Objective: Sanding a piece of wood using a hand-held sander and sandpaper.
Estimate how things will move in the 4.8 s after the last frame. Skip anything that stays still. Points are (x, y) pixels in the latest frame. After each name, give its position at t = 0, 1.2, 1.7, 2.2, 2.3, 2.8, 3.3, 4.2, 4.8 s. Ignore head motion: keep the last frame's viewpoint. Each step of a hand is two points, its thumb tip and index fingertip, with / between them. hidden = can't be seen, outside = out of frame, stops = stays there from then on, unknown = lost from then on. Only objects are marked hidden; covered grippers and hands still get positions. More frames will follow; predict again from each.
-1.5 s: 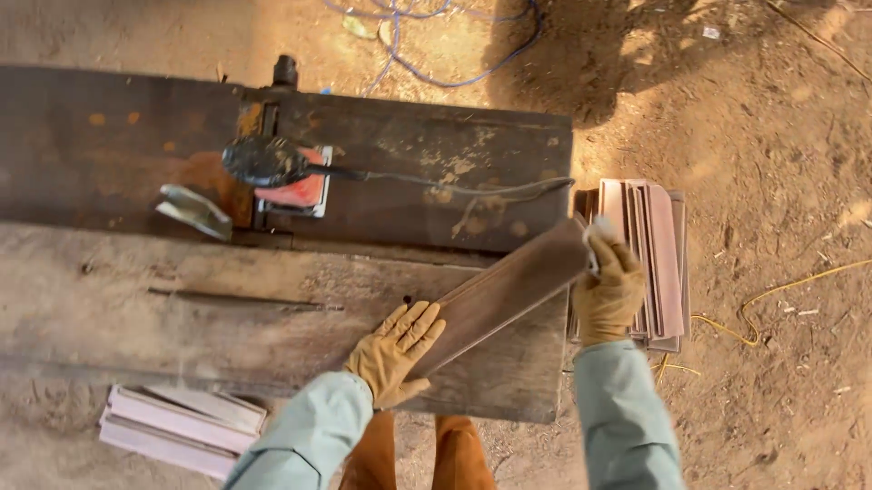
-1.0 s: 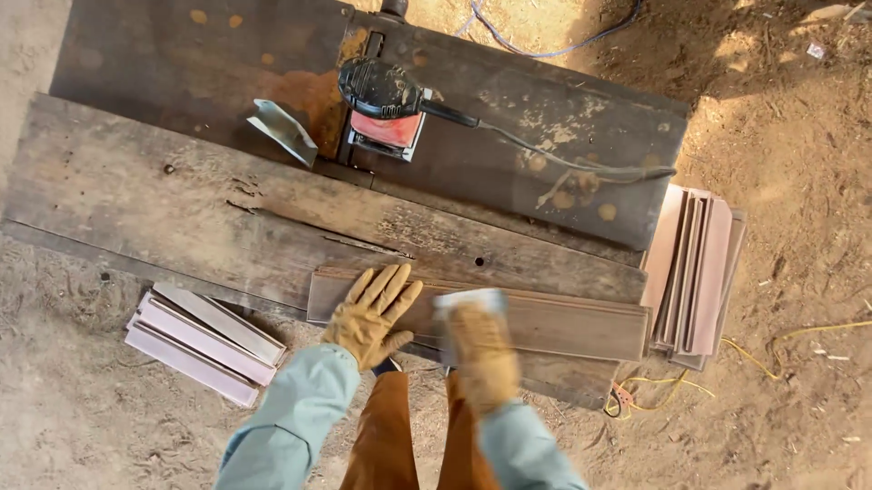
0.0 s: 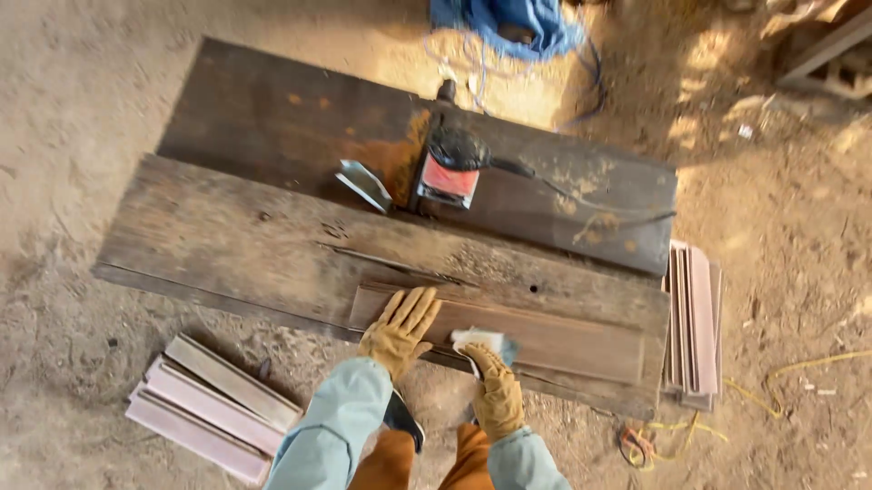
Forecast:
brown wooden slat: (497, 333) (433, 310) (433, 310) (514, 339) (530, 341) (545, 339) (545, 335) (554, 342) (535, 334)
red and black electric sander: (451, 166) (462, 177) (690, 316) (731, 475) (709, 447) (655, 363) (633, 353) (473, 317) (584, 333)
square folded sandpaper: (482, 347) (286, 208) stops
left hand: (429, 346)/(435, 298) (301, 271)/(251, 256) (334, 319)/(319, 258) (426, 335)/(420, 269) (443, 338)/(434, 272) (454, 341)/(442, 273) (458, 342)/(437, 266) (436, 363)/(422, 262) (425, 364)/(428, 266)
right hand: (488, 363)/(485, 342) (477, 198)/(455, 153) (687, 345)/(744, 301) (725, 482)/(786, 484) (702, 450)/(744, 449) (653, 369)/(698, 342) (629, 358)/(671, 332) (470, 304)/(497, 295) (591, 342)/(618, 311)

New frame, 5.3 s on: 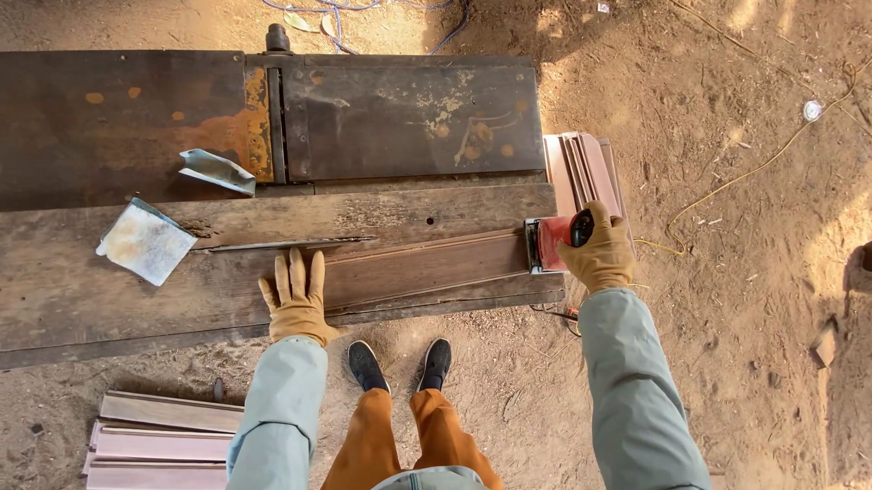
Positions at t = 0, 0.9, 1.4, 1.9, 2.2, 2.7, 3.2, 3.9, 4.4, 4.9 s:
brown wooden slat: (433, 265) (428, 269) (418, 274) (413, 276) (413, 276) (404, 279) (384, 281) (432, 271) (417, 269) (407, 280)
red and black electric sander: (557, 241) (533, 248) (508, 254) (488, 255) (476, 258) (444, 267) (414, 273) (347, 288) (328, 288) (434, 283)
left hand: (354, 339)/(316, 249) (353, 338)/(315, 254) (348, 342)/(309, 257) (346, 342)/(307, 258) (344, 344)/(306, 259) (340, 344)/(304, 261) (341, 342)/(299, 260) stops
right hand: (563, 240)/(582, 209) (537, 248)/(557, 215) (510, 259)/(530, 220) (489, 261)/(510, 219) (478, 264)/(497, 224) (446, 274)/(464, 235) (417, 280)/(434, 239) (344, 289)/(359, 250) (324, 290)/(341, 257) (430, 277)/(448, 250)

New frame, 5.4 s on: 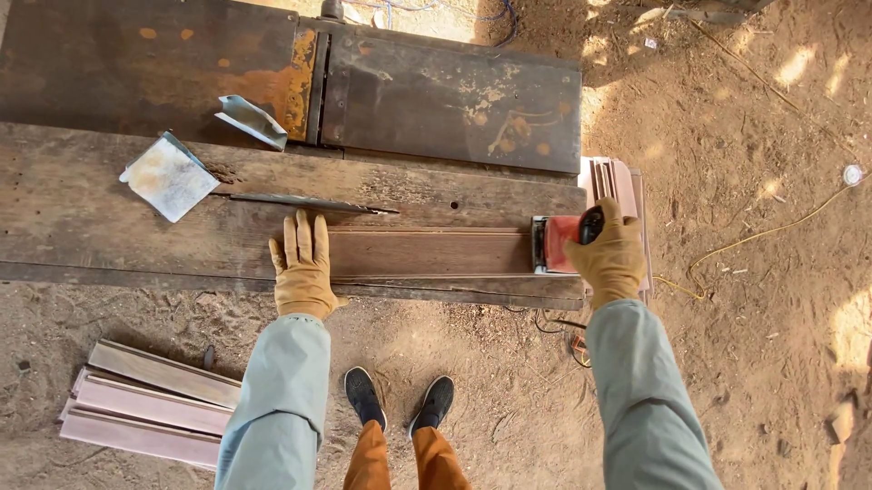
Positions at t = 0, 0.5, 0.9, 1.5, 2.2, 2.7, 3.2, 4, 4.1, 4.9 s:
brown wooden slat: (441, 252) (442, 252) (440, 252) (420, 254) (453, 254) (448, 253) (438, 252) (446, 254) (446, 253) (435, 253)
red and black electric sander: (564, 241) (570, 246) (531, 247) (449, 251) (353, 253) (350, 252) (488, 247) (588, 246) (585, 245) (479, 246)
left hand: (352, 308)/(316, 216) (352, 307)/(315, 215) (349, 306)/(308, 214) (342, 307)/(302, 216) (338, 308)/(297, 216) (340, 309)/(301, 214) (346, 308)/(307, 215) (351, 306)/(313, 216) (351, 306)/(313, 216) (343, 306)/(303, 216)
right hand: (570, 239)/(594, 208) (577, 245)/(603, 212) (536, 250)/(563, 210) (452, 248)/(476, 209) (346, 242)/(371, 212) (340, 236)/(371, 211) (492, 243)/(517, 209) (595, 246)/(622, 211) (594, 244)/(618, 211) (483, 247)/(508, 205)

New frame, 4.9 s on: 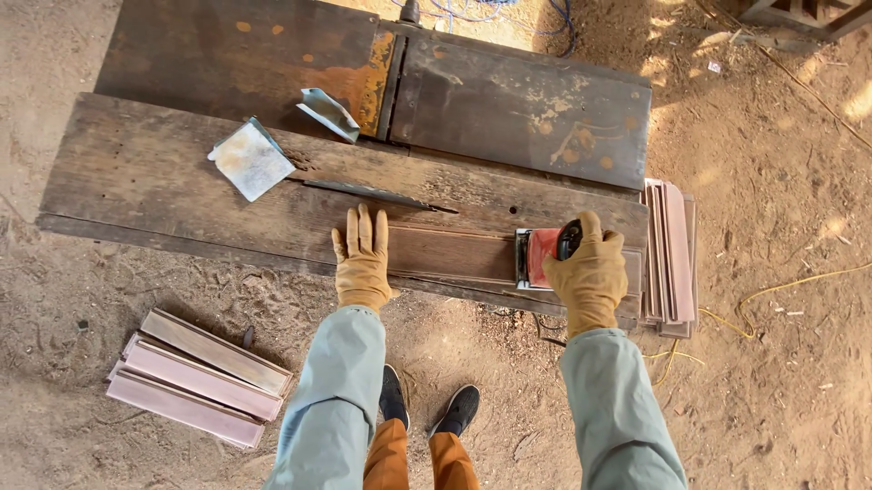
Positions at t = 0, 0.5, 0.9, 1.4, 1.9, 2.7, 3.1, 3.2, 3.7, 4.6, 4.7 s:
brown wooden slat: (496, 257) (454, 252) (517, 258) (490, 253) (460, 254) (488, 258) (491, 259) (491, 259) (488, 258) (498, 259) (488, 258)
red and black electric sander: (545, 253) (479, 248) (433, 240) (405, 237) (493, 246) (618, 259) (631, 262) (622, 260) (541, 253) (411, 243) (401, 242)
left hand: (402, 298)/(378, 209) (394, 297)/(371, 209) (391, 296)/(366, 208) (395, 297)/(365, 207) (394, 299)/(364, 208) (398, 299)/(370, 209) (399, 299)/(371, 209) (399, 298)/(370, 210) (396, 299)/(364, 208) (389, 296)/(354, 207) (388, 296)/(351, 207)
right hand: (549, 255)/(579, 216) (483, 246)/(505, 213) (429, 230)/(454, 205) (404, 223)/(428, 210) (493, 232)/(516, 221) (629, 259)/(656, 229) (638, 264)/(666, 233) (632, 261)/(657, 231) (546, 256)/(573, 216) (404, 227)/(433, 207) (394, 228)/(420, 207)

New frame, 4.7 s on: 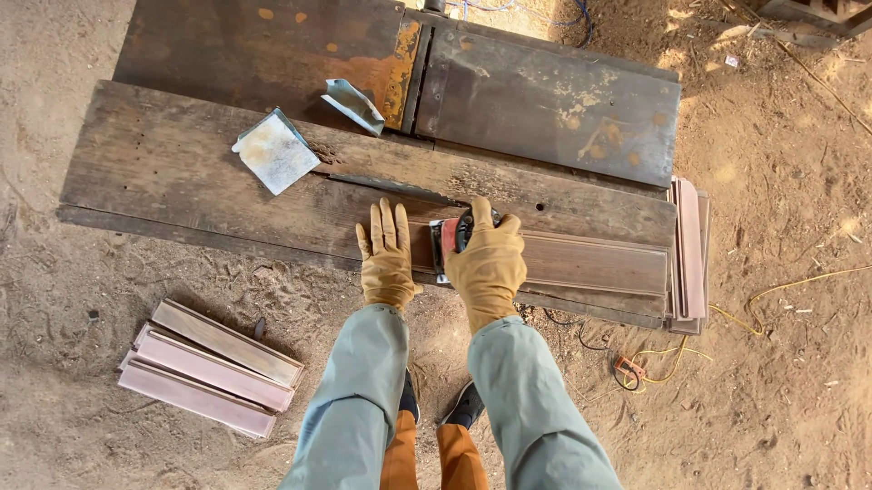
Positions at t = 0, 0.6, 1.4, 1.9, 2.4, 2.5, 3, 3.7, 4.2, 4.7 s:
brown wooden slat: (531, 259) (575, 264) (531, 259) (533, 261) (529, 260) (530, 259) (481, 251) (526, 256) (573, 264) (527, 258)
red and black electric sander: (454, 242) (508, 245) (645, 265) (679, 269) (624, 260) (606, 257) (512, 245) (442, 239) (503, 246) (610, 258)
right hand: (447, 228)/(474, 207) (505, 227)/(532, 215) (653, 267)/(686, 236) (688, 268)/(723, 239) (631, 261)/(661, 224) (611, 258)/(642, 221) (515, 245)/(538, 207) (437, 224)/(465, 203) (498, 230)/(527, 214) (616, 256)/(648, 224)

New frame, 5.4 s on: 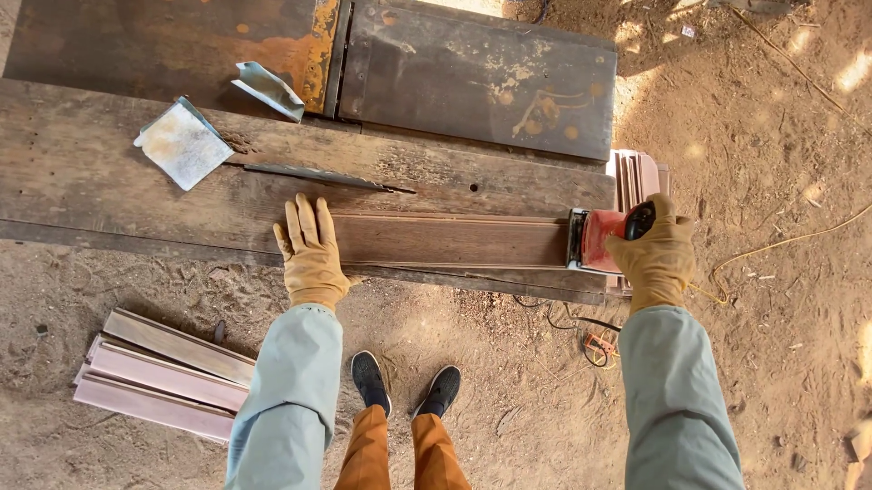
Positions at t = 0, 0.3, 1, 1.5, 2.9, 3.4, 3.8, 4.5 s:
brown wooden slat: (458, 241) (458, 243) (414, 240) (460, 245) (445, 246) (448, 250) (448, 247) (412, 243)
red and black electric sander: (605, 237) (579, 238) (434, 232) (356, 234) (509, 241) (585, 242) (586, 243) (441, 236)
left hand: (361, 284)/(316, 198) (364, 285)/(316, 200) (356, 283)/(307, 199) (337, 272)/(300, 201) (369, 293)/(304, 201) (372, 293)/(305, 203) (371, 294)/(303, 202) (366, 292)/(298, 200)
right hand: (615, 237)/(645, 205) (590, 235)/(615, 204) (438, 229)/(457, 191) (349, 223)/(377, 194) (518, 237)/(546, 202) (595, 241)/(622, 207) (598, 240)/(623, 210) (445, 235)/(467, 195)

